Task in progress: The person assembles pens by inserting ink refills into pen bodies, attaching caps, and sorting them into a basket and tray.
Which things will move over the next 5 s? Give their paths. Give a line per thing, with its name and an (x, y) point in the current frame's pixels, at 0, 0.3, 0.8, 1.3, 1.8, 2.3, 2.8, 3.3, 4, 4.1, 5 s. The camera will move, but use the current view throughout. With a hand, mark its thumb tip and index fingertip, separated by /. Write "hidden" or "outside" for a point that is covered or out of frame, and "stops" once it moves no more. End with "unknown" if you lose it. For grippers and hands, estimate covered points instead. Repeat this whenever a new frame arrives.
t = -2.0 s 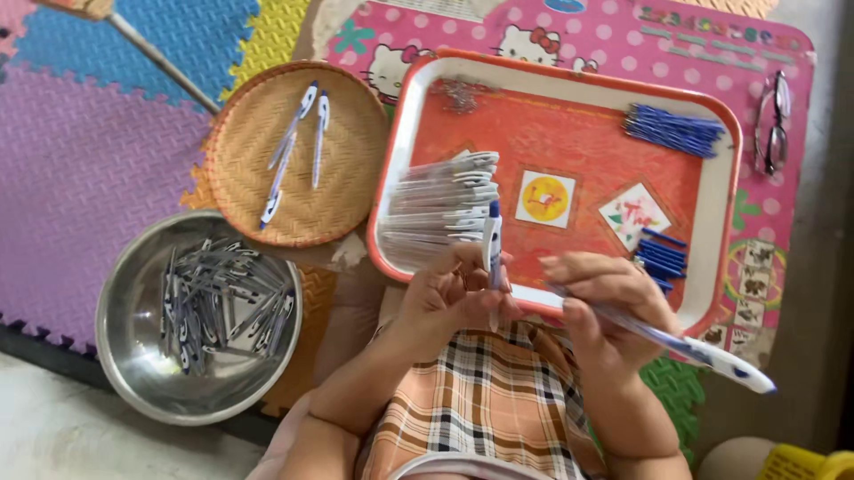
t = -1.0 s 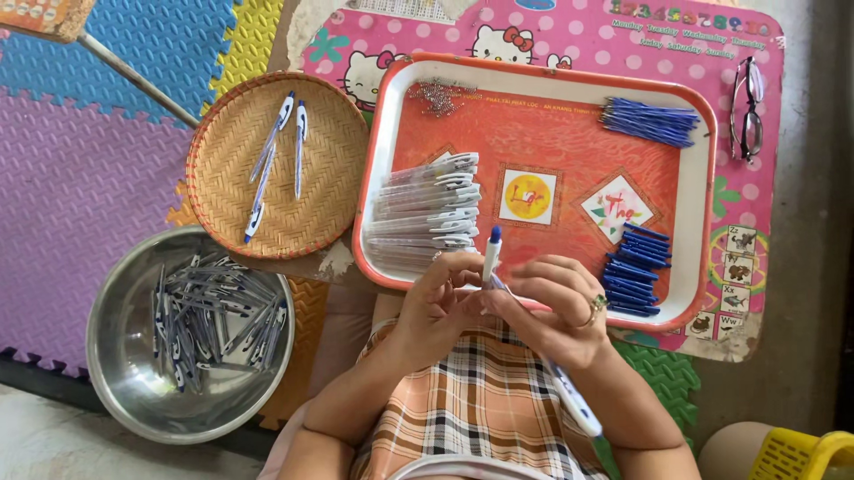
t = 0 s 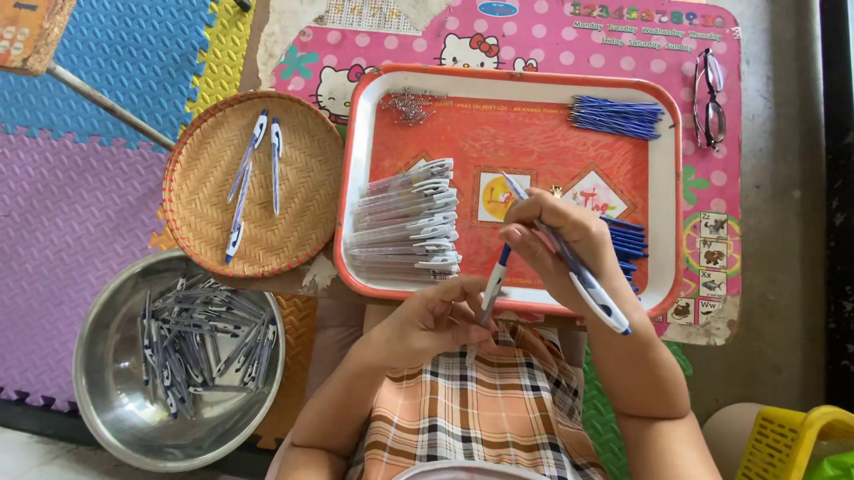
white and blue pen: (568, 256) (564, 262) (630, 226) (659, 251) (629, 230) (561, 319) (538, 302) (544, 289) (560, 284) (564, 287) (651, 130)
clear pen barrel with white clip: (490, 299) (471, 316) (459, 353) (437, 330) (438, 328) (468, 325) (457, 230) (474, 180) (462, 201) (481, 236) (360, 79)
blue pen plunger cap: (506, 252) (498, 263) (541, 239) (622, 211) (611, 221) hidden hidden hidden hidden hidden hidden
blue ink refill: hidden hidden (503, 307) (469, 276) (477, 273) (491, 269) (503, 265) (502, 245) (512, 238) (523, 245) (618, 103)
left hand: (484, 335)/(499, 289) (460, 347)/(496, 283) (455, 377)/(506, 304) (433, 354)/(464, 279) (438, 347)/(468, 274) (465, 344)/(512, 284) (463, 229)/(473, 220) (486, 172)/(494, 177) (498, 213)/(496, 202) (491, 239)/(489, 236) (366, 69)/(379, 61)
right hand: (503, 224)/(504, 233) (490, 243)/(491, 252) (565, 204)/(551, 208) (661, 250)/(637, 228) (605, 220)/(607, 211) (515, 304)/(516, 284) (498, 272)/(492, 263) (506, 261)/(500, 251) (528, 256)/(523, 248) (540, 261)/(530, 253) (645, 114)/(648, 104)

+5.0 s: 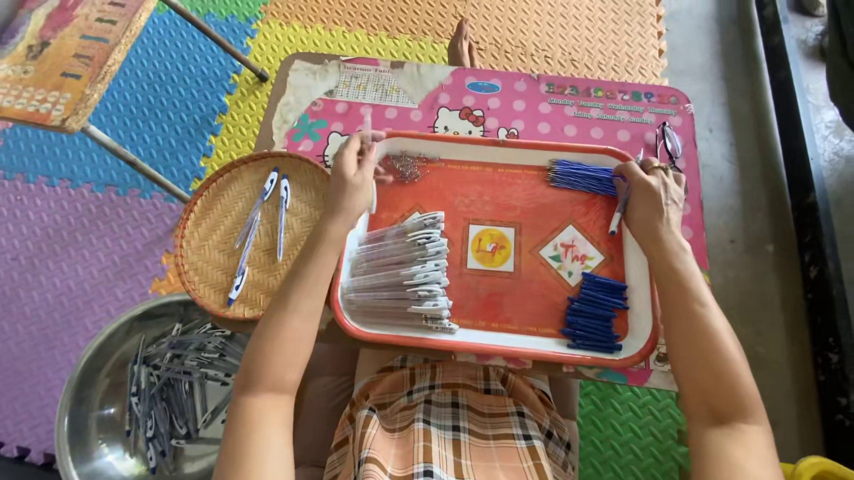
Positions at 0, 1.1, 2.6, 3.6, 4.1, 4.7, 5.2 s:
white and blue pen: (624, 195) (465, 250) (553, 377) (522, 409) (580, 306) (653, 314) (611, 284)
clear pen barrel with white clip: (367, 149) (395, 229) hidden hidden hidden hidden hidden
clear pen barrel with white clip: (282, 217) (282, 217) (466, 326) (468, 332) (503, 367) (479, 392) (472, 371)
blue pen plunger cap: hidden hidden (458, 287) (476, 296) (519, 306) (607, 270) (594, 287)
left hand: (373, 142)/(385, 135) (274, 260)/(267, 245) (468, 352)/(475, 305) (472, 346)/(470, 310) (498, 392)/(519, 353) (471, 430)/(499, 345) (463, 403)/(485, 322)
right hand: (619, 181)/(620, 172) (441, 240)/(431, 218) (499, 344)/(502, 333) (478, 359)/(475, 349) (528, 280)/(521, 295) (640, 291)/(620, 277) (590, 267)/(599, 267)

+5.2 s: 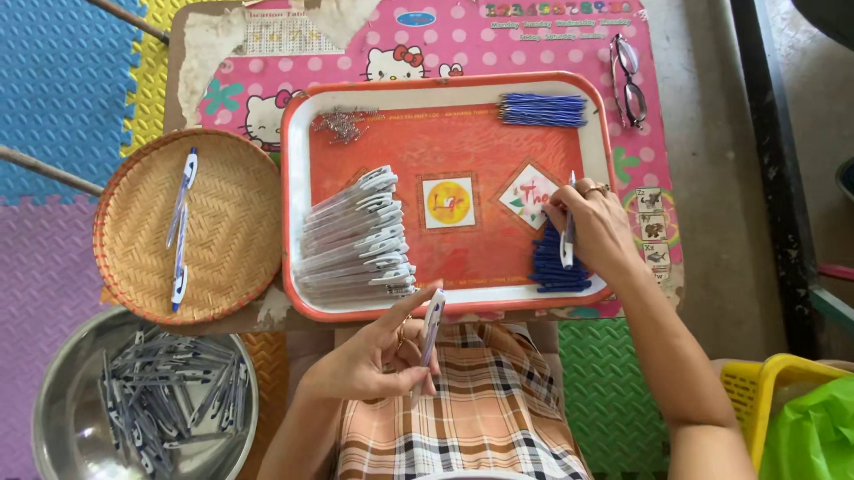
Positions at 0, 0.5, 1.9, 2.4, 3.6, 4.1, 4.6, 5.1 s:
white and blue pen: (570, 221) (540, 290) (499, 284) (547, 194) (410, 231) (448, 287) (506, 314) (543, 318)
clear pen barrel with white clip: (428, 341) (464, 304) (412, 244) (343, 120) (338, 195) hidden hidden hidden
clear pen barrel with white clip: (181, 197) (181, 197) (181, 197) (181, 197) (181, 197) (184, 198) (185, 195) (395, 292)
blue pen plunger cap: hidden hidden hidden hidden hidden (189, 151) (188, 154) (381, 236)
blue ink refill: hidden hidden (457, 260) (516, 172) hidden hidden hidden hidden
left hand: (426, 373)/(436, 288) (442, 342)/(459, 269) (437, 251)/(435, 241) (366, 131)/(366, 127) (175, 240)/(137, 221) (199, 238)/(186, 216) (193, 188)/(187, 184) (400, 298)/(387, 258)
right hand: (548, 207)/(557, 206) (488, 294)/(488, 271) (461, 266)/(456, 256) (531, 183)/(526, 173) (383, 216)/(377, 209) (412, 285)/(396, 268) (472, 300)/(453, 277) (470, 307)/(468, 295)

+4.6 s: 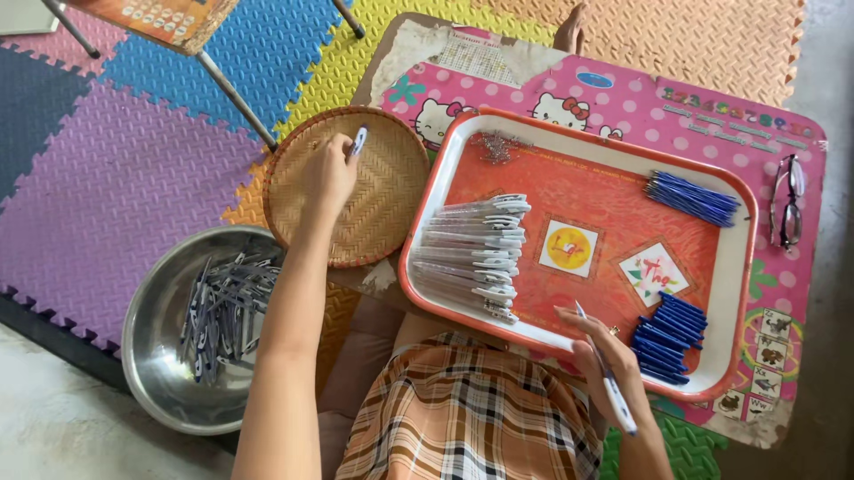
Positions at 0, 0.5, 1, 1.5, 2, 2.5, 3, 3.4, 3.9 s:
white and blue pen: (604, 369) (684, 380) (662, 386) (645, 428) (639, 322) (766, 320) (721, 356) (644, 338) (610, 331)
clear pen barrel with white clip: (350, 157) (532, 302) (556, 327) (561, 325) (569, 346) (562, 393) (541, 355) (545, 325) (539, 251)
blue pen plunger cap: (364, 127) (532, 250) (561, 282) (567, 284) (587, 306) (664, 272) (688, 305) hidden hidden
left hand: (355, 154)/(352, 150) (528, 310)/(530, 270) (559, 342)/(564, 290) (563, 344)/(569, 295) (580, 355)/(594, 321) (568, 400)/(601, 348) (542, 360)/(559, 316) (549, 308)/(566, 313) (541, 247)/(545, 246)
right hand: (575, 342)/(559, 314) (606, 342)/(607, 331) (583, 336)/(587, 335) (575, 349)/(575, 347) (580, 297)/(581, 308) (699, 286)/(690, 276) (700, 336)/(701, 322) (604, 319)/(601, 309) (571, 309)/(570, 294)

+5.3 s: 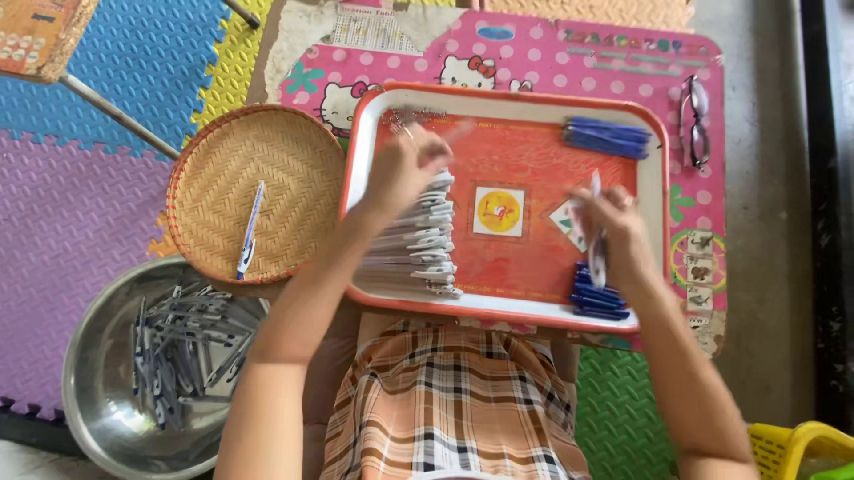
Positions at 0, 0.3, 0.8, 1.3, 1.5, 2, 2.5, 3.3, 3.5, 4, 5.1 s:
white and blue pen: (596, 231) (604, 148) (535, 243) (449, 209) (462, 213) (502, 266) (579, 295) (593, 311) (592, 297) (602, 326) (594, 239)
clear pen barrel with white clip: (438, 144) (407, 112) (422, 204) (392, 194) (392, 192) hidden hidden hidden hidden hidden hidden
clear pen barrel with white clip: (251, 231) (251, 231) (251, 231) (250, 227) (253, 228) (415, 223) (430, 253) (471, 288) (479, 293) (489, 306) (495, 340)
blue pen plunger cap: (240, 276) (240, 276) (240, 276) (280, 256) (300, 246) (365, 213) (398, 207) (464, 246) (486, 248) (508, 248) (525, 249)
blue ink refill: (574, 197) (583, 128) hidden hidden hidden hidden hidden hidden hidden hidden hidden
left hand: (447, 162)/(448, 154) (438, 115)/(430, 96) (445, 212)/(441, 196) (259, 235)/(241, 221) (261, 237)/(253, 224) (384, 260)/(386, 195) (435, 264)/(437, 234) (484, 307)/(484, 272) (482, 308)/(479, 275) (495, 321)/(492, 288) (496, 351)/(514, 328)
right hand: (574, 196)/(573, 210) (589, 138)/(593, 130) (481, 220)/(479, 208) (429, 194)/(433, 194) (437, 205)/(432, 194) (465, 236)/(460, 227) (596, 296)/(516, 267) (504, 301)/(513, 290) (511, 293)/(520, 284) (520, 312)/(529, 300) (528, 192)/(516, 213)

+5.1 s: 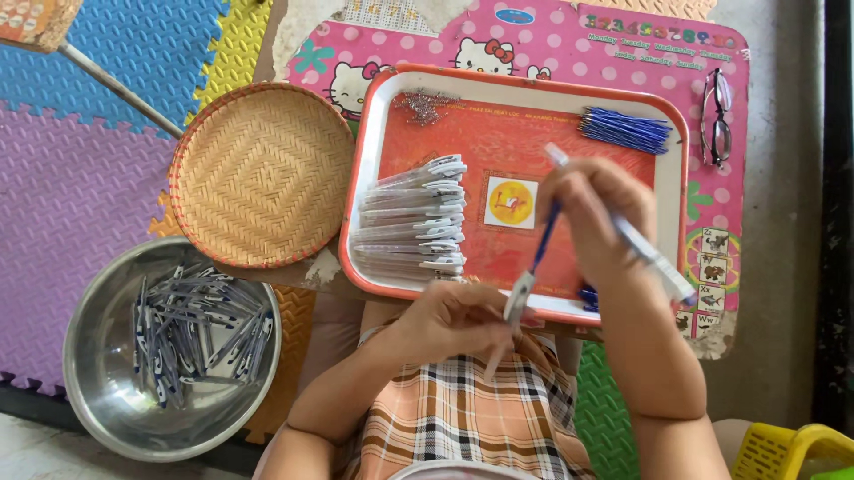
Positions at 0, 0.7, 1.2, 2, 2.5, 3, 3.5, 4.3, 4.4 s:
white and blue pen: (621, 227) (670, 294) (583, 315) (553, 291) (564, 285) (565, 294) (628, 135) (464, 248) (459, 245)
clear pen barrel with white clip: (508, 327) (476, 326) (466, 305) (483, 187) (454, 158) (491, 240) (426, 82) (406, 174) (406, 174)
blue pen plunger cap: (546, 235) (627, 239) hidden hidden hidden hidden hidden hidden hidden
blue ink refill: hidden (506, 240) (538, 280) (513, 244) (518, 242) (546, 253) (610, 110) hidden hidden
left hand: (509, 338)/(528, 315) (482, 330)/(507, 261) (509, 296)/(529, 246) (519, 199)/(525, 205) (484, 165)/(499, 180) (490, 238)/(488, 239) (443, 76)/(454, 71) (199, 268)/(135, 277) (155, 275)/(97, 289)
right hand: (553, 174)/(537, 196) (651, 267)/(647, 260) (546, 279)/(541, 274) (513, 263)/(509, 235) (521, 260)/(514, 239) (535, 267)/(525, 257) (616, 113)/(618, 94) (443, 216)/(445, 213) (440, 212)/(443, 208)

